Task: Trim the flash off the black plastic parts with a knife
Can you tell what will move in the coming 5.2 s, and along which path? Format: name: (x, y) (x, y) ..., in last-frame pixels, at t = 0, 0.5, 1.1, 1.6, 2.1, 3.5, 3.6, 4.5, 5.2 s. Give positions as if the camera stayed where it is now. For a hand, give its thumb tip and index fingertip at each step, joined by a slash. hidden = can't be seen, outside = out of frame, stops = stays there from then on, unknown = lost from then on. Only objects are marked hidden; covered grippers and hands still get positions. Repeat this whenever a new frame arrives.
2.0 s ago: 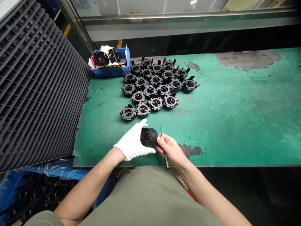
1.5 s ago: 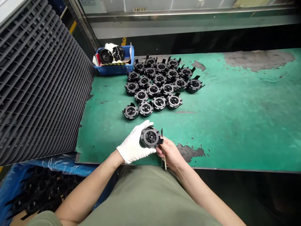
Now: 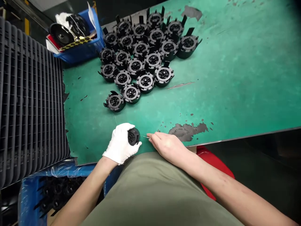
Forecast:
metal craft knife: (149, 137) (145, 140) (144, 138) (143, 138) (145, 129) (151, 135) (150, 133) (151, 133) (148, 143)
round black plastic part: (133, 136) (133, 137) (132, 137) (133, 137) (133, 137) (142, 137) stops
left hand: (137, 142)/(132, 127) (138, 145)/(133, 127) (139, 147)/(133, 127) (140, 148)/(133, 127) (140, 148)/(134, 127) (143, 138)/(141, 136) (143, 138)/(141, 136) unknown
right hand: (151, 140)/(149, 138) (153, 145)/(148, 143) (146, 139)/(150, 141) (145, 139)/(149, 143) (146, 132)/(149, 136) (154, 138)/(150, 135) (153, 137)/(152, 135) (155, 137)/(150, 135) (157, 145)/(148, 143)

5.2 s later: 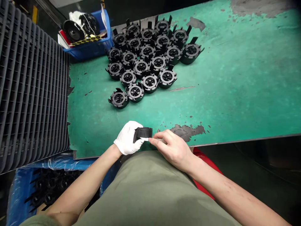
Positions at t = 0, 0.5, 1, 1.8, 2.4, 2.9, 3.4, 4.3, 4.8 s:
metal craft knife: (149, 139) (148, 138) (148, 136) (169, 110) (152, 136) (152, 131) (164, 122) (154, 133) (154, 135)
right hand: (157, 142)/(149, 139) (156, 142)/(150, 138) (156, 140)/(150, 136) (172, 115)/(168, 111) (160, 140)/(153, 136) (161, 133)/(153, 130) (166, 125)/(161, 120) (149, 138)/(148, 132) (150, 137)/(147, 131)

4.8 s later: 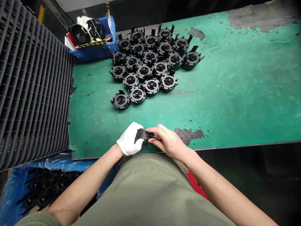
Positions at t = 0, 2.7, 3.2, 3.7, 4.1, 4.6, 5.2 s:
metal craft knife: (155, 137) (173, 114) (187, 119) (200, 132) (206, 125) (204, 125) (179, 87)
round black plastic part: (191, 60) (191, 60) (191, 60) (198, 61) (196, 83) (169, 118) (151, 119)
right hand: (150, 139)/(148, 133) (178, 111)/(181, 117) (192, 122)/(190, 125) (207, 136)/(200, 136) (213, 133)/(203, 122) (209, 129)/(203, 129) (178, 94)/(177, 89)

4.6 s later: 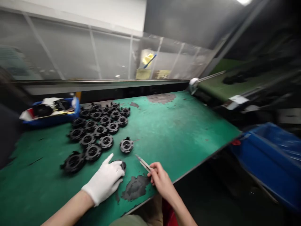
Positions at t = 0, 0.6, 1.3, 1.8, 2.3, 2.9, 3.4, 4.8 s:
metal craft knife: (146, 166) (122, 139) (128, 175) (123, 176) (120, 179) (120, 181) (120, 181) (118, 184)
round black plastic part: (120, 167) (102, 175) (108, 181) (110, 184) stops
round black plastic part: (127, 146) (117, 139) stops
left hand: (118, 180)/(121, 180) (103, 182)/(101, 188) (109, 196)/(107, 166) (110, 190)/(111, 169) (117, 204)/(114, 176) (116, 200)/(114, 177) (116, 198)/(114, 174) (120, 196)/(107, 170)
right hand: (148, 169)/(148, 169) (121, 145)/(123, 140) (132, 178)/(131, 178) (126, 179)/(125, 176) (124, 180)/(123, 178) (124, 181)/(125, 181) (123, 182)/(125, 180) (125, 185)/(120, 177)

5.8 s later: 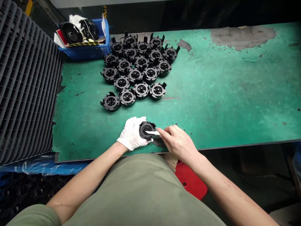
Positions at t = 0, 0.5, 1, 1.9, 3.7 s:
left hand: (152, 139)/(145, 119) (152, 138)/(146, 120) (153, 138)/(147, 120) (153, 139)/(148, 121) (158, 139)/(156, 128)

